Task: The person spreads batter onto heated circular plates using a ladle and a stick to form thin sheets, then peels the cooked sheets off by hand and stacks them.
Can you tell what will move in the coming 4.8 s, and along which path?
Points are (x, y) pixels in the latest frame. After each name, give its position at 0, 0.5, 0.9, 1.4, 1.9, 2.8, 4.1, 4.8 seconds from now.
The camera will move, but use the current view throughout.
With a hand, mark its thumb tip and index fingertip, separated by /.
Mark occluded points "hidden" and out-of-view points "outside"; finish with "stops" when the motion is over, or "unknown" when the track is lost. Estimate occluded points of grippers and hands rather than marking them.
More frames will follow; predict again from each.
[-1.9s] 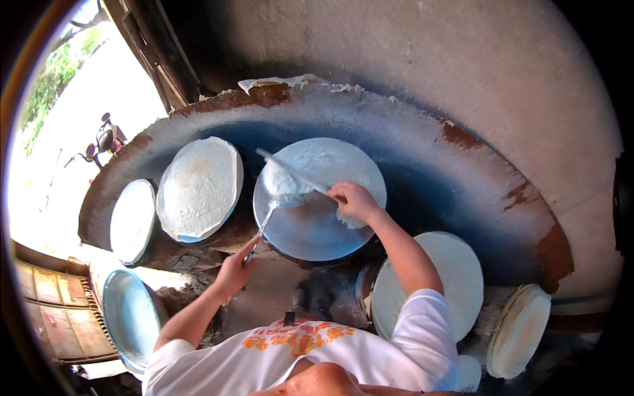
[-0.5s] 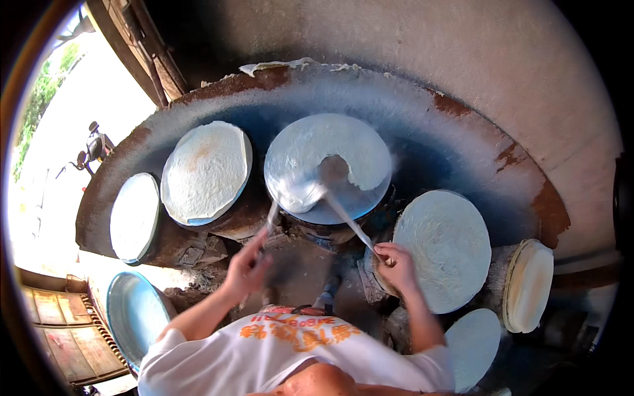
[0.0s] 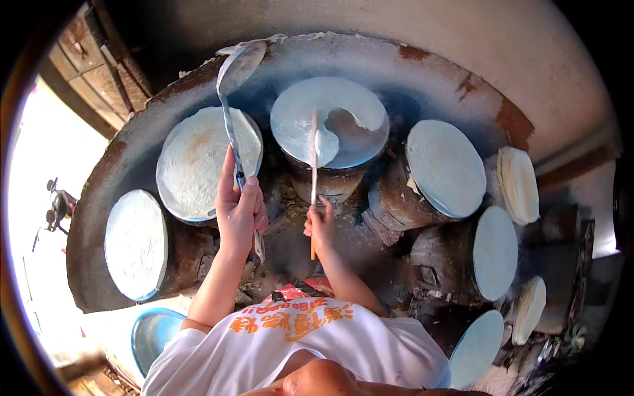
metal ladle: (230, 124) (237, 136) (322, 98) (407, 97) (396, 66) (345, 93) (149, 378) (147, 328)
flat wooden spreading stick: (314, 178) (344, 181) (333, 182) (379, 126) (356, 128) (377, 149) (344, 116) (118, 209)
left hand: (252, 183)/(231, 153) (247, 188)/(231, 158) (291, 161)/(276, 133) (355, 143)/(342, 118) (355, 102)/(345, 85) (313, 113)/(309, 112) (147, 378)/(153, 385) (164, 290)/(151, 281)
right hand: (311, 208)/(318, 199) (348, 214)/(350, 207) (355, 207)/(352, 200) (393, 162)/(393, 151) (373, 157)/(367, 145) (397, 183)/(396, 171) (365, 164)/(367, 147) (156, 217)/(161, 208)

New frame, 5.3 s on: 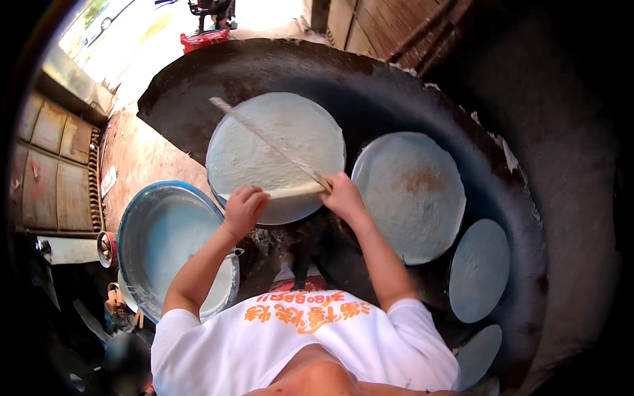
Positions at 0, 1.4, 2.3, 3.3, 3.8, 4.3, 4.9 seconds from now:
flat wooden spreading stick: (271, 145) (475, 154) (494, 195) (525, 291) outside outside (504, 356)
thin round pancake sheet: (276, 147) (411, 178) (386, 188) (471, 331) outside outside outside
thin round pancake sheet: (409, 197) (409, 197) (409, 197) (458, 321) outside outside hidden
left hand: (267, 201)/(266, 197) (397, 239)/(403, 234) (403, 134)/(399, 127) (487, 334)/(499, 332) outside (481, 391)/(481, 392) (496, 318)/(499, 316)
right hand: (320, 191)/(321, 180) (449, 230)/(447, 220) (465, 254)/(464, 247) (464, 323)/(467, 329) outside outside (474, 373)/(474, 376)

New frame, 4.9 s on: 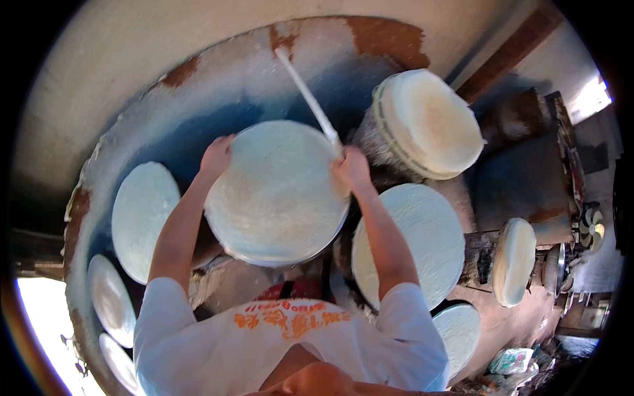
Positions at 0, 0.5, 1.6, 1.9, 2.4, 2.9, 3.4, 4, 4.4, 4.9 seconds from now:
flat wooden spreading stick: (310, 102) (271, 92) (251, 48) (309, 73) (337, 167) (267, 195) (252, 197) (266, 288) outside outside
thin round pancake sheet: (278, 191) (267, 194) (269, 171) (280, 188) (271, 190) (263, 195) stops
left hand: (230, 148)/(233, 137) (220, 152)/(219, 151) (241, 243)/(232, 231) (237, 250)/(239, 237) (226, 241)/(226, 237) (235, 258)/(235, 244) (199, 272)/(196, 261) (211, 380)/(207, 376) (185, 386)/(190, 387) outside
right hand: (336, 161)/(344, 158) (319, 159)/(326, 155) (283, 80)/(289, 75) (335, 125)/(350, 122) (331, 240)/(333, 240) (281, 262)/(285, 248) (266, 248)/(274, 233) (280, 310)/(275, 294) (180, 393)/(174, 393) outside

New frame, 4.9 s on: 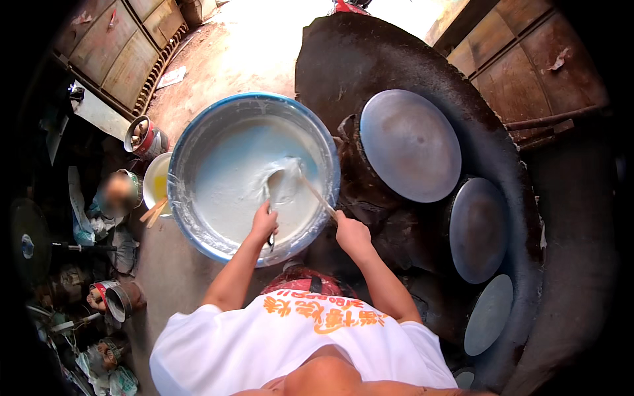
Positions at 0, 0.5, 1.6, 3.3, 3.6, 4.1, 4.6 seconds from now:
metal ladle: (271, 200) (288, 185) (237, 132) (504, 231) (503, 222) (481, 201) (479, 214)
flat wooden spreading stick: (317, 196) (310, 208) (300, 161) (496, 264) (500, 258) (493, 255) (496, 229)
left hand: (275, 220)/(274, 206) (294, 192)/(290, 187) (229, 148)/(212, 164) (503, 233)/(504, 228) (499, 233)/(502, 220) (475, 213)/(481, 198) (474, 230)/(474, 212)
right hand: (342, 229)/(341, 221) (327, 230)/(326, 225) (326, 233)/(314, 218) (465, 285)/(477, 280) (471, 276)/(481, 271) (467, 273)/(475, 268) (479, 257)/(484, 248)

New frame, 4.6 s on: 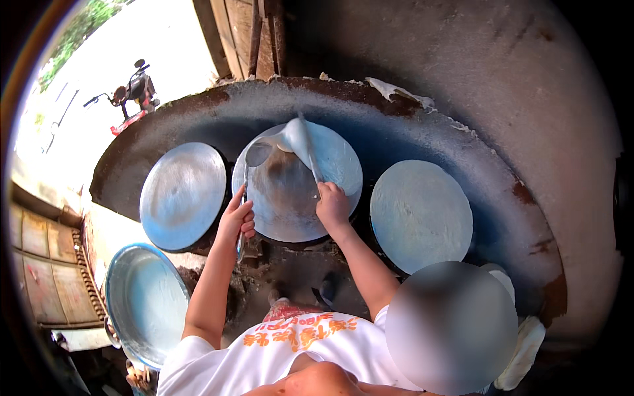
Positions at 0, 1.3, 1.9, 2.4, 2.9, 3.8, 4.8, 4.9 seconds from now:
metal ladle: (247, 183) (211, 222) (247, 241) (197, 208) (146, 237) (266, 206) (279, 211) (278, 224)
flat wooden spreading stick: (311, 156) (284, 182) (302, 192) (251, 221) (294, 228) (324, 199) (306, 235) (299, 214)
left hand: (252, 203)/(247, 186) (232, 251)/(213, 233) (263, 276)/(246, 253) (197, 245)/(199, 217) (149, 277)/(151, 248) (258, 235)/(265, 204) (286, 216)/(280, 223) (285, 226)/(277, 235)
right hand: (325, 196)/(322, 183) (343, 188)/(332, 184) (368, 203)/(357, 201) (261, 249)/(262, 239) (282, 246)/(290, 237) (334, 242)/(336, 229) (304, 269)/(305, 261) (299, 256)/(303, 245)

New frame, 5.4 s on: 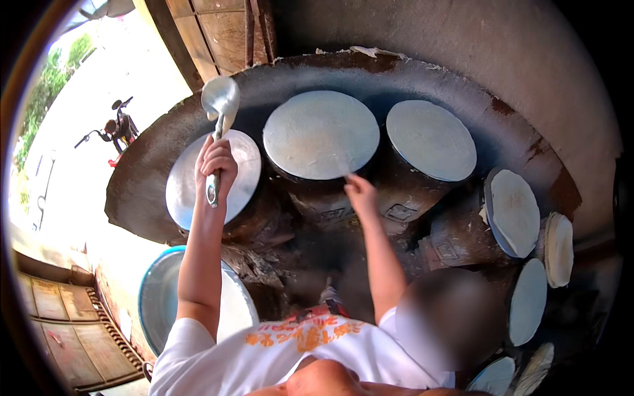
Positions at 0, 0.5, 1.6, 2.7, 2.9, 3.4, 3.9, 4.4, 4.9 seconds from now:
metal ladle: (218, 134) (222, 157) (171, 197) (144, 205) (145, 203) (139, 221) (142, 207) (123, 209) (108, 256)
flat wooden spreading stick: (347, 166) (255, 162) (216, 154) (206, 180) (202, 146) (192, 190) (221, 189) (197, 221) (227, 217)
left hand: (211, 134)/(206, 153) (217, 163)/(213, 177) (171, 206)/(170, 217) (156, 225)/(170, 236) (159, 225)/(173, 237) (152, 241)/(167, 249) (155, 228)/(171, 241) (133, 245)/(148, 248) (135, 291)/(117, 265)
right hand: (347, 186)/(350, 177) (267, 201)/(267, 185) (238, 182)/(232, 174) (247, 176)/(239, 177) (232, 145)/(225, 146) (226, 171)/(218, 173) (262, 161)/(252, 165) (222, 238)/(219, 229) (230, 237)/(232, 226)

